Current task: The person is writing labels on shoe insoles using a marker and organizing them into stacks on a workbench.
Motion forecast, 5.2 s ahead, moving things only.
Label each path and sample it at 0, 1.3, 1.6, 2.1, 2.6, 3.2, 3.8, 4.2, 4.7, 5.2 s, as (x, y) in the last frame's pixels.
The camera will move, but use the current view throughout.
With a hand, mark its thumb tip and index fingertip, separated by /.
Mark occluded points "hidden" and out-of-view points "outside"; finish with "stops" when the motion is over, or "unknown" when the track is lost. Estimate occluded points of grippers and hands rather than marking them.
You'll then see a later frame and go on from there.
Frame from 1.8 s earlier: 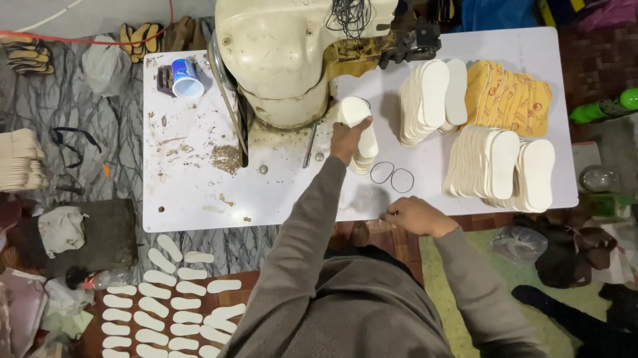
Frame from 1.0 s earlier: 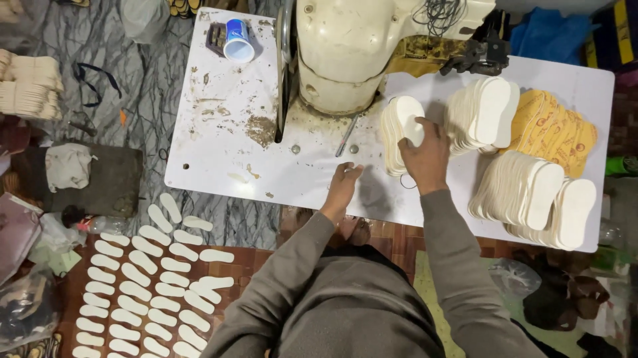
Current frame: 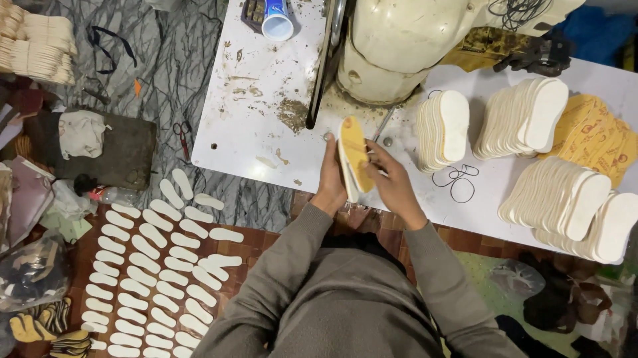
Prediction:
silver marker pen: (383, 124) (386, 156) (390, 164) (412, 155) (410, 171) (434, 179) (463, 168) (412, 197) (378, 178) (456, 137)
pair of white and yellow insoles: (355, 156) (347, 152) (348, 149) (356, 147) (368, 147) (380, 144) (392, 157) (372, 162) (361, 155) (355, 135)
pair of white and yellow insoles: hidden hidden hidden hidden hidden hidden hidden hidden (459, 121) (459, 104)
left hand: (327, 137)/(357, 132) (325, 127)/(352, 113) (326, 125)/(354, 111) (335, 122)/(365, 107) (360, 121)/(364, 115) (373, 130)/(376, 124) (376, 124)/(386, 123) (346, 132)/(372, 131) (361, 131)/(359, 137) (348, 139)/(338, 120)
right hand: (368, 163)/(368, 142) (346, 146)/(353, 145) (347, 143)/(361, 151) (369, 132)/(380, 141) (372, 145)/(384, 154) (388, 157)/(397, 166) (417, 156)/(421, 154) (395, 180)/(399, 177) (360, 173)/(368, 151) (444, 125)/(459, 114)

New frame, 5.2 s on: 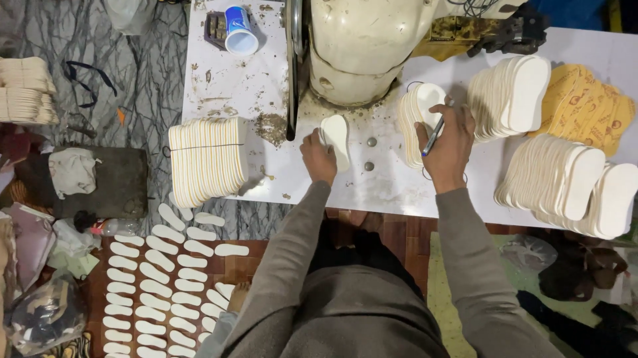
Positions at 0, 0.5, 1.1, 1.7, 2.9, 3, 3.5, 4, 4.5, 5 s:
silver marker pen: (435, 134) (434, 151) (434, 194) (456, 199) (509, 203) (513, 213) (470, 218) (480, 207) (435, 216) (386, 213)
pair of white and yellow insoles: (430, 104) (405, 114) (377, 168) (395, 195) (412, 189) (418, 180) (415, 186) (417, 189) (387, 187) (346, 199)
left hand: (329, 147)/(316, 130) (363, 131)/(352, 118) (335, 154)/(344, 136) (357, 143)/(398, 131) (379, 147)/(411, 126) (398, 153)/(397, 127) (402, 170)/(396, 151) (405, 168)/(400, 150) (345, 152)/(372, 147) (319, 164)/(329, 164)
right hand: (420, 125)/(433, 112) (398, 136)/(413, 126) (409, 172)/(411, 176) (452, 174)/(398, 193) (456, 181)/(471, 187) (453, 188)/(472, 195) (415, 196)/(431, 204) (425, 189)/(442, 196) (396, 203)/(401, 190) (356, 202)/(360, 193)

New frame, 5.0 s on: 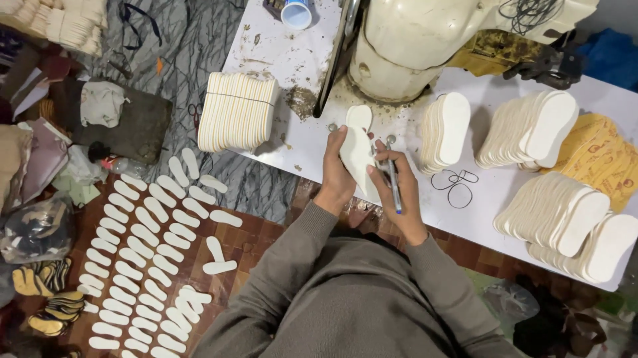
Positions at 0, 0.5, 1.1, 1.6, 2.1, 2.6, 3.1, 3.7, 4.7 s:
silver marker pen: (394, 182) (448, 152) (439, 177) (426, 187) (453, 183) (470, 199) (486, 204) (482, 222) (488, 220)
pair of white and yellow insoles: (360, 162) (308, 144) stops
pair of white and yellow insoles: (455, 126) (450, 113) (402, 119) (382, 149) (404, 168) (417, 177) (427, 186) (431, 203) (431, 210)
left hand: (344, 125)/(352, 131) (304, 148)/(298, 135) (398, 127)/(381, 103) (358, 123)/(397, 122) (381, 128)/(424, 133) (395, 135)/(436, 139) (392, 142)/(441, 144) (421, 169)/(428, 159) (386, 166)/(415, 168)
right hand: (368, 166)/(374, 159) (437, 136)/(447, 129) (399, 153)/(414, 150) (392, 167)/(403, 155) (407, 166)/(410, 164) (411, 175)/(424, 180) (431, 174)/(443, 181) (425, 202)/(442, 208) (461, 201)/(448, 203)

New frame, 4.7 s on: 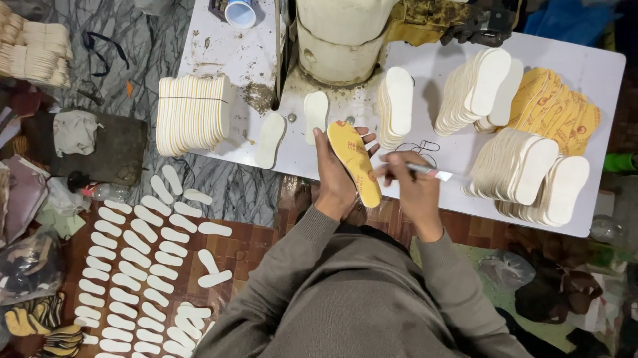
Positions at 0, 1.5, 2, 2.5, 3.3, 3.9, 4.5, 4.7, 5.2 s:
silver marker pen: (419, 168) (403, 115) (405, 147) (422, 163) (441, 165) (457, 154) (440, 165) (420, 158) (379, 143)
pair of white and yellow insoles: (354, 162) (364, 148) (352, 138) stops
pair of white and yellow insoles: (399, 99) (399, 82) (358, 104) (368, 141) (378, 146) (389, 143) (380, 148) (362, 139) (308, 121)
left hand: (316, 132)/(348, 131) (355, 159)/(355, 150) (359, 101)/(345, 94) (331, 112)/(371, 101) (353, 114)/(392, 100) (352, 112)/(399, 97) (372, 123)/(372, 126) (359, 116)/(363, 117) (312, 99)/(337, 96)
right hand: (390, 154)/(381, 159) (389, 111)/(401, 101) (372, 133)/(383, 133) (397, 145)/(400, 141) (383, 159)/(400, 159) (404, 142)/(420, 147) (390, 150)/(405, 154) (363, 139)/(378, 143) (331, 121)/(343, 129)

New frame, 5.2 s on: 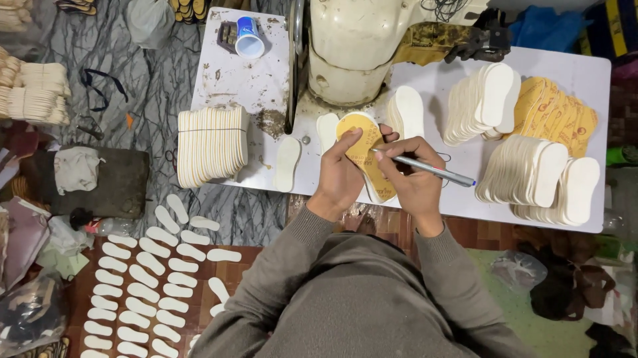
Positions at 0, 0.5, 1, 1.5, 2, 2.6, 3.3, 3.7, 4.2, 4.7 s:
silver marker pen: (429, 168) (374, 184) (366, 189) (381, 190) (377, 182) (417, 136) (378, 183) (387, 173) stops
pair of white and yellow insoles: (367, 154) (339, 150) (344, 162) (378, 163) (378, 155) stops
pair of white and yellow insoles: hidden hidden hidden hidden (411, 112) (410, 104) (335, 160) (344, 168) (340, 171) (338, 171)
left hand: (359, 131)/(380, 126) (296, 121)/(340, 121) (319, 138)/(345, 135) (373, 164)/(366, 164) (374, 160)/(367, 154) (369, 142)/(370, 138) (305, 125)/(341, 119) (314, 127)/(356, 122) (311, 130)/(353, 122) (308, 129)/(350, 121)
right hand: (378, 150)/(390, 156) (347, 169)/(352, 159) (338, 184)/(347, 175) (377, 185)/(380, 172) (378, 182)/(377, 163) (407, 131)/(414, 123) (351, 165)/(358, 161) (366, 149)/(346, 159) (338, 168)/(349, 168) (341, 165)/(351, 166)

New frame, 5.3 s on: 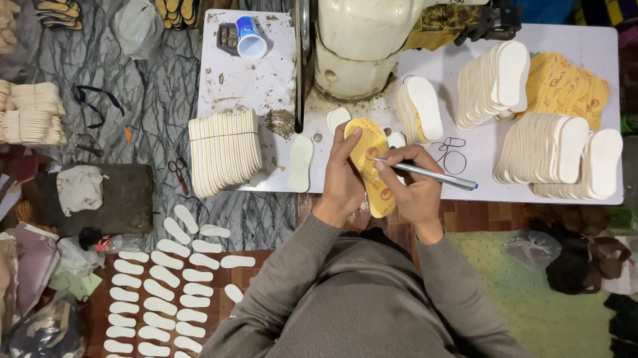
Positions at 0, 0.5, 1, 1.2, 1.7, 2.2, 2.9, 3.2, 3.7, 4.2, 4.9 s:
silver marker pen: (429, 173) (421, 182) (432, 180) (429, 177) (432, 185) (377, 196) (443, 210) (488, 183) (471, 144) (461, 119) (541, 174)
pair of white and yellow insoles: (371, 165) (367, 169) (366, 168) (368, 169) (366, 170) (355, 164) (440, 177) (508, 153) (548, 134) stops
pair of white and yellow insoles: hidden hidden hidden hidden hidden hidden (424, 107) (424, 107) (424, 107) (433, 97) (469, 151)
left hand: (356, 132)/(360, 129) (355, 138)/(360, 133) (354, 138)/(358, 133) (358, 140)/(361, 134) (354, 138)/(358, 132) (325, 142)/(344, 137) (409, 152)/(427, 154) (437, 153)/(433, 148) (425, 146)/(423, 142) (430, 119)/(423, 117) (470, 112)/(500, 119)
right hand: (374, 162)/(389, 166) (370, 166)/(380, 172) (376, 171)/(390, 177) (374, 166)/(389, 171) (383, 167)/(393, 175) (355, 188)/(359, 175) (416, 198)/(427, 188) (477, 178)/(483, 171) (460, 126)/(464, 122) (447, 113)/(456, 103) (518, 159)/(525, 152)

